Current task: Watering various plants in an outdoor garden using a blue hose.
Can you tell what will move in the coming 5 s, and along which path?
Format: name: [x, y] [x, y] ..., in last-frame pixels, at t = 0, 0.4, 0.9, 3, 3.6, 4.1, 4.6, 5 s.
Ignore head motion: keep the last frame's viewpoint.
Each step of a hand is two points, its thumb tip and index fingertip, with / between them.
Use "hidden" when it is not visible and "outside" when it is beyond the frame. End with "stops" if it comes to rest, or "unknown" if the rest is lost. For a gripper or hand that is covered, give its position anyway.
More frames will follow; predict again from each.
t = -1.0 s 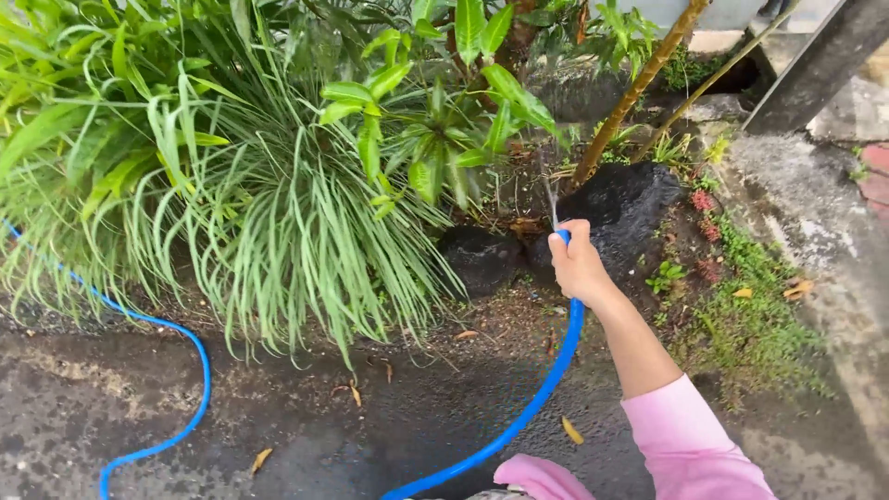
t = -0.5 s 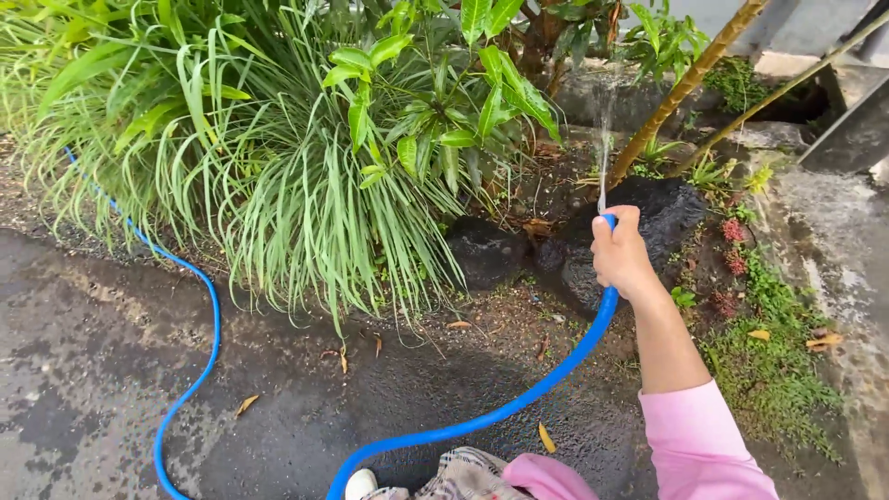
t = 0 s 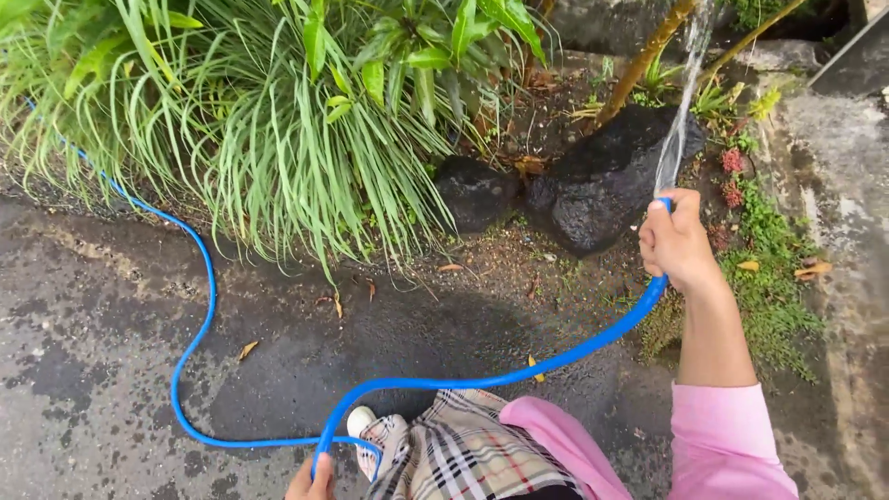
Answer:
blue garden hose: [465, 383] [459, 363] [458, 382] [693, 472] [666, 373] [596, 348] [683, 154] [671, 148]
right hand: [657, 201]/[661, 203] [597, 233]/[605, 231] [605, 224]/[611, 223] [852, 212]/[829, 210] [850, 205]/[830, 203] [791, 185]/[785, 189] [677, 154]/[672, 159] [664, 147]/[662, 151]

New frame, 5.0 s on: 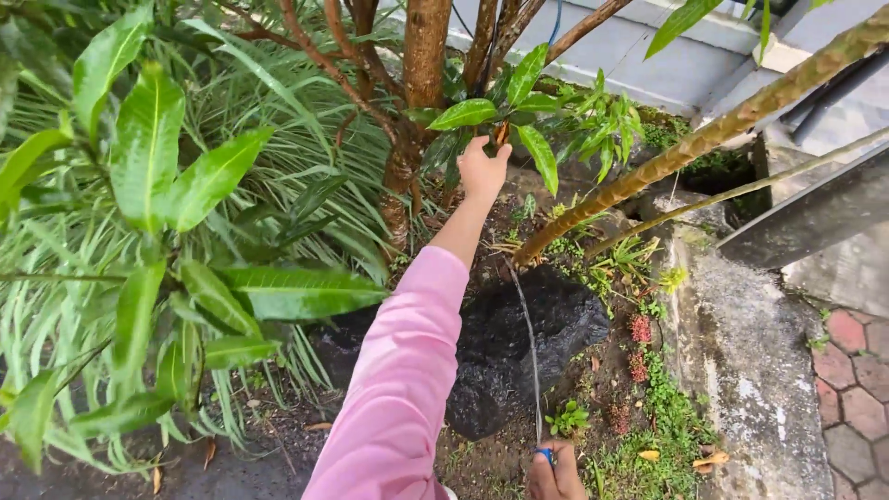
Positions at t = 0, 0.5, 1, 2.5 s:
blue garden hose: [545, 454] [560, 442] [559, 446] outside
withered orange-brown leaf: [501, 135] [494, 138] [493, 202] hidden
left hand: [507, 144]/[486, 138] [500, 141]/[492, 152] [486, 183]/[477, 197] outside
right hand: [536, 452]/[534, 453] [552, 444]/[552, 443] [552, 446]/[548, 447] outside

